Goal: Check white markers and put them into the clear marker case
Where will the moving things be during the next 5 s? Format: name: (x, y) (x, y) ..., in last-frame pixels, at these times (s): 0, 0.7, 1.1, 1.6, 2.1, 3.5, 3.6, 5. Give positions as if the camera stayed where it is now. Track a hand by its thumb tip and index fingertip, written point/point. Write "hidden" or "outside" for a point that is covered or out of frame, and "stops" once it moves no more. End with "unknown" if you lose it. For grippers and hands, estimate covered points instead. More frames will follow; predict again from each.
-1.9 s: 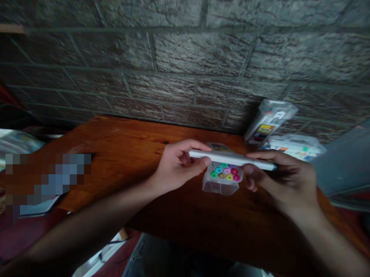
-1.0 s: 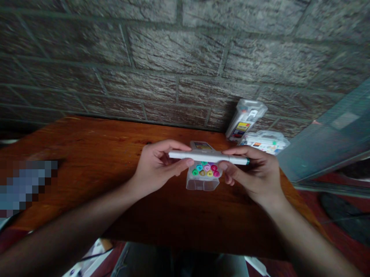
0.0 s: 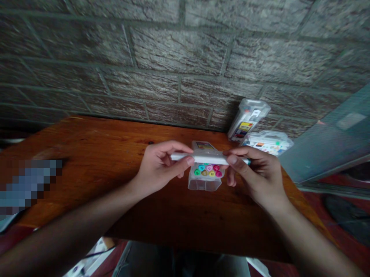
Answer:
white marker with green ends: (210, 159) (210, 154) (209, 152) (209, 148) (209, 148) (210, 155) (210, 155) (209, 151)
left hand: (196, 160)/(194, 155) (186, 152)/(193, 147) (185, 147)/(189, 144) (178, 142)/(188, 140) (173, 142)/(188, 140) (195, 159)/(193, 151) (194, 158)/(193, 150) (182, 148)/(189, 144)
right hand: (227, 157)/(225, 157) (232, 157)/(225, 149) (234, 153)/(228, 148) (243, 147)/(232, 145) (247, 147)/(234, 144) (225, 160)/(227, 152) (227, 159)/(228, 151) (238, 152)/(232, 148)

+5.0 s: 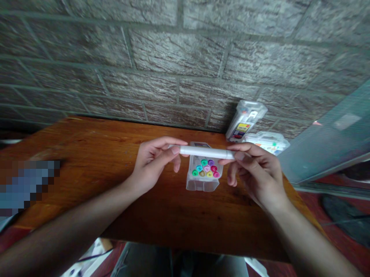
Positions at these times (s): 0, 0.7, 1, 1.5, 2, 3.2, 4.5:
left hand: (180, 149)/(186, 145) (173, 143)/(186, 139) (172, 142)/(187, 139) (173, 142)/(187, 139) (177, 143)/(186, 141) (194, 162)/(191, 153) (180, 145)/(185, 142)
right hand: (235, 153)/(229, 149) (243, 150)/(230, 144) (245, 151)/(230, 143) (246, 147)/(232, 144) (239, 149)/(229, 144) (219, 163)/(228, 156) (235, 149)/(228, 147)

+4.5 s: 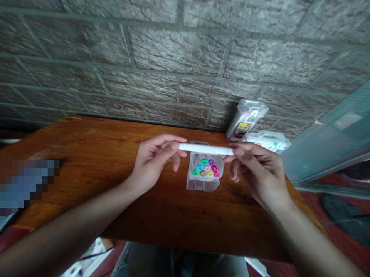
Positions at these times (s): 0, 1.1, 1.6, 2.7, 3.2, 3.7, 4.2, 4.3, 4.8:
white marker with green ends: (207, 149) (208, 148) (210, 147) (208, 156) (209, 157) (211, 155) (210, 151) stops
left hand: (181, 145)/(186, 142) (174, 141)/(185, 137) (175, 140)/(185, 137) (194, 159)/(187, 152) (194, 159)/(188, 152) (190, 154)/(189, 151) (184, 150)/(187, 143) (183, 148)/(186, 143) (179, 144)/(186, 139)
right hand: (235, 149)/(229, 147) (247, 148)/(234, 143) (246, 145)/(234, 142) (223, 162)/(229, 154) (223, 161)/(229, 155) (230, 156)/(230, 152) (233, 154)/(230, 148) (234, 152)/(231, 146) (242, 149)/(231, 144)

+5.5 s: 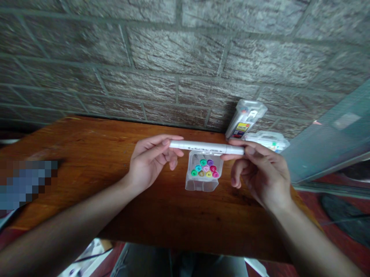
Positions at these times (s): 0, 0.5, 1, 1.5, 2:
white marker with green ends: (207, 147) (208, 148) (209, 149) (208, 153) (207, 158)
left hand: (175, 141)/(183, 137) (174, 141)/(184, 137) (179, 140)/(186, 141) (191, 155)/(189, 148) (190, 158)/(189, 154)
right hand: (245, 147)/(232, 141) (248, 143)/(232, 144) (244, 145)/(231, 148) (224, 157)/(228, 149) (225, 158)/(229, 156)

